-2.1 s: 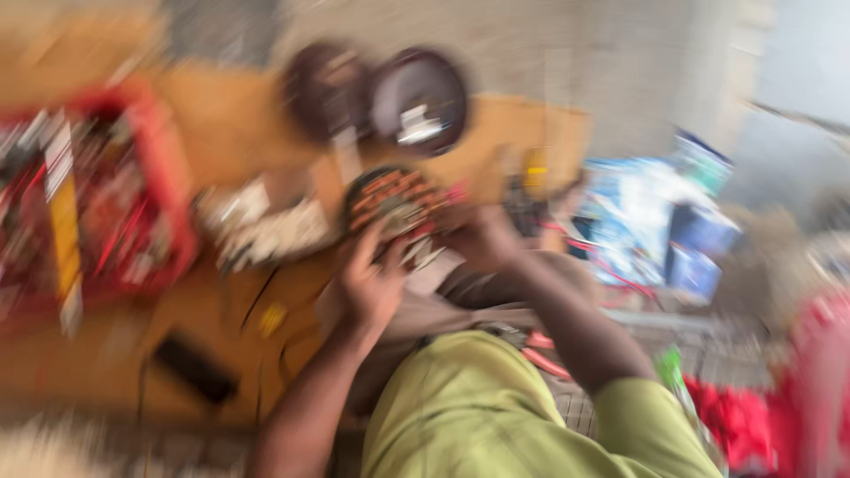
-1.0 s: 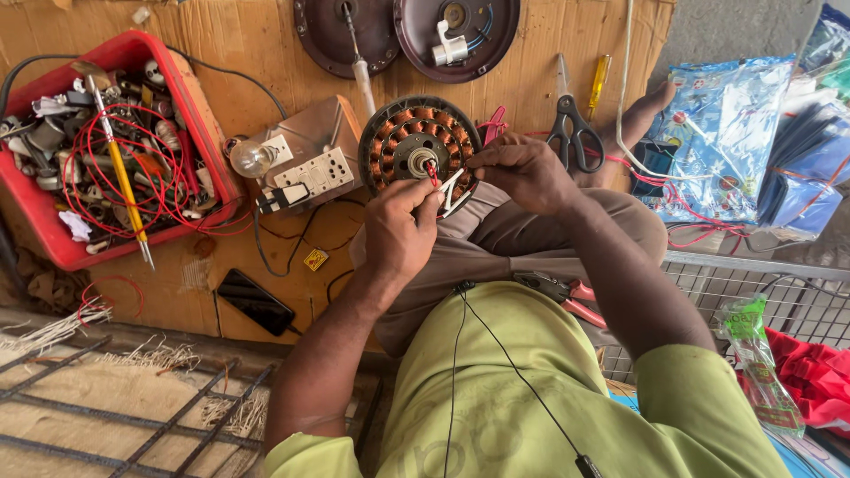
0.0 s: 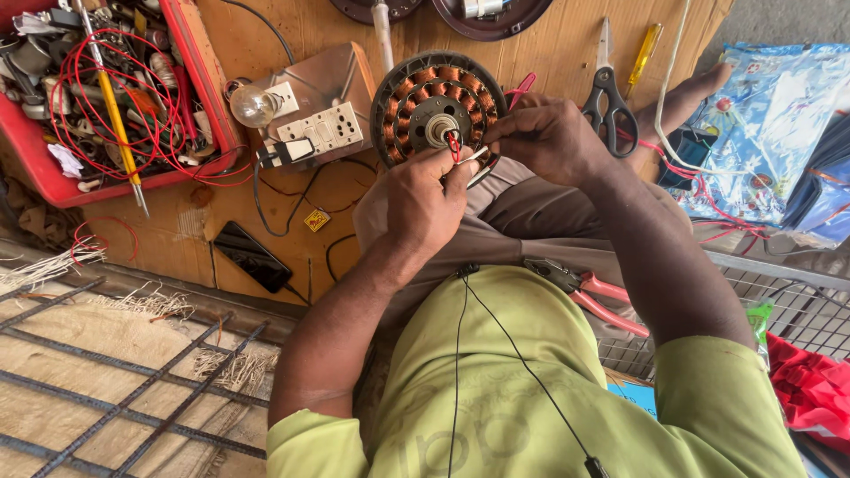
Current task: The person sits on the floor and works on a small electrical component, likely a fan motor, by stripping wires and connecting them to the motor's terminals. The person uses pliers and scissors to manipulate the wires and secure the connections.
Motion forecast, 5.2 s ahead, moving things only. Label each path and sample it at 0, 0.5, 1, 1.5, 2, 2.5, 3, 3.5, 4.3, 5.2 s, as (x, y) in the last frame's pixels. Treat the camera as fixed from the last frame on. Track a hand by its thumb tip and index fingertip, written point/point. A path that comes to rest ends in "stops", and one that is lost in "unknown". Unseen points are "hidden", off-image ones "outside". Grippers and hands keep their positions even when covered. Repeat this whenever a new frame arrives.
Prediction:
left hand: (473, 162)/(469, 152) (473, 166)/(469, 154) (491, 191)/(486, 169) (496, 196)/(493, 192) (496, 198)/(493, 194) (501, 200)/(497, 196) (504, 200)/(498, 194) (478, 185)/(467, 164) (440, 149)/(458, 120) (452, 186)/(464, 172)
right hand: (500, 151)/(491, 135) (498, 152)/(490, 134) (513, 159)/(514, 173) (505, 177)/(504, 178) (503, 178)/(506, 179) (506, 176)/(509, 182) (511, 178)/(508, 189) (499, 157)/(495, 143) (481, 183)/(476, 169) (472, 184)/(473, 173)

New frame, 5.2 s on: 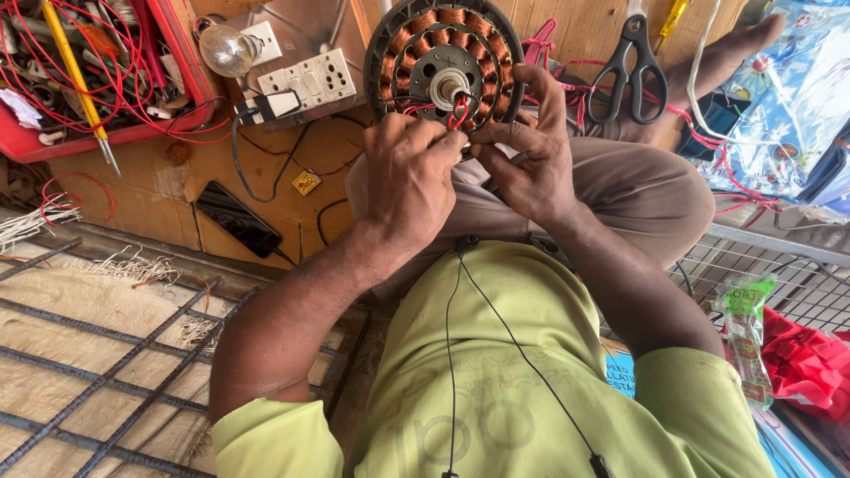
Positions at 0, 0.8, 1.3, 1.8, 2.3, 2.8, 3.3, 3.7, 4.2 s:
fan motor stator with copper coils and lead wires: (444, 74) (449, 71) (451, 71) (454, 71) (455, 72) (467, 70) (460, 68) (455, 73) (448, 78)
left hand: (451, 152)/(465, 136) (455, 161)/(468, 135) (462, 155)/(474, 139) (468, 189)/(481, 183) (466, 198)/(476, 192) (464, 155)/(471, 136) (456, 157)/(461, 143) (452, 157)/(455, 144) (439, 154)/(447, 137)
right hand: (474, 149)/(475, 136) (471, 147)/(477, 133) (489, 156)/(490, 128) (487, 167)/(471, 170) (481, 169)/(473, 172) (503, 162)/(510, 137) (494, 148)/(503, 138) (493, 141)/(500, 137) (501, 156)/(505, 131)

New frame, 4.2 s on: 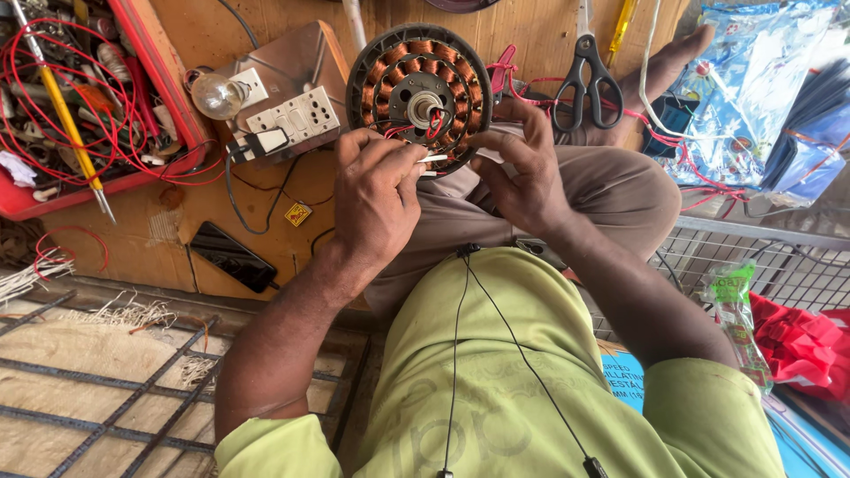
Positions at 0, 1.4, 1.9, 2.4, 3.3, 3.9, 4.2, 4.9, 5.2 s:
left hand: (418, 168)/(423, 151) (448, 173)/(436, 149) (446, 156)/(444, 147) (453, 152)/(450, 138) (439, 148)/(434, 131) (443, 153)/(437, 137) (435, 153)/(431, 136) (435, 150)/(435, 137) (439, 153)/(440, 143)
right hand: (475, 166)/(475, 143) (455, 166)/(455, 150) (451, 169)/(453, 152) (451, 159)/(459, 146) (447, 165)/(445, 145) (443, 161)/(448, 147) stops

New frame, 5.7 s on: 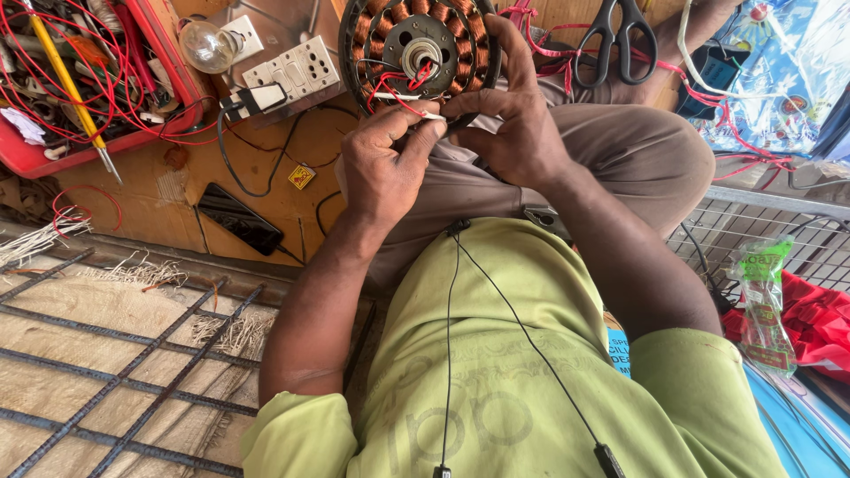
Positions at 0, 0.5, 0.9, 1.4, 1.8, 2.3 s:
left hand: (440, 121)/(438, 104) (443, 94)/(450, 77) (439, 81)/(445, 67) (437, 80)/(446, 70) (437, 77)/(444, 63) (412, 130)/(411, 134)
right hand: (448, 141)/(444, 113) (437, 112)/(434, 91) (437, 109)/(441, 85) (436, 112)/(440, 92) (438, 113)/(434, 86) (457, 151)/(458, 136)

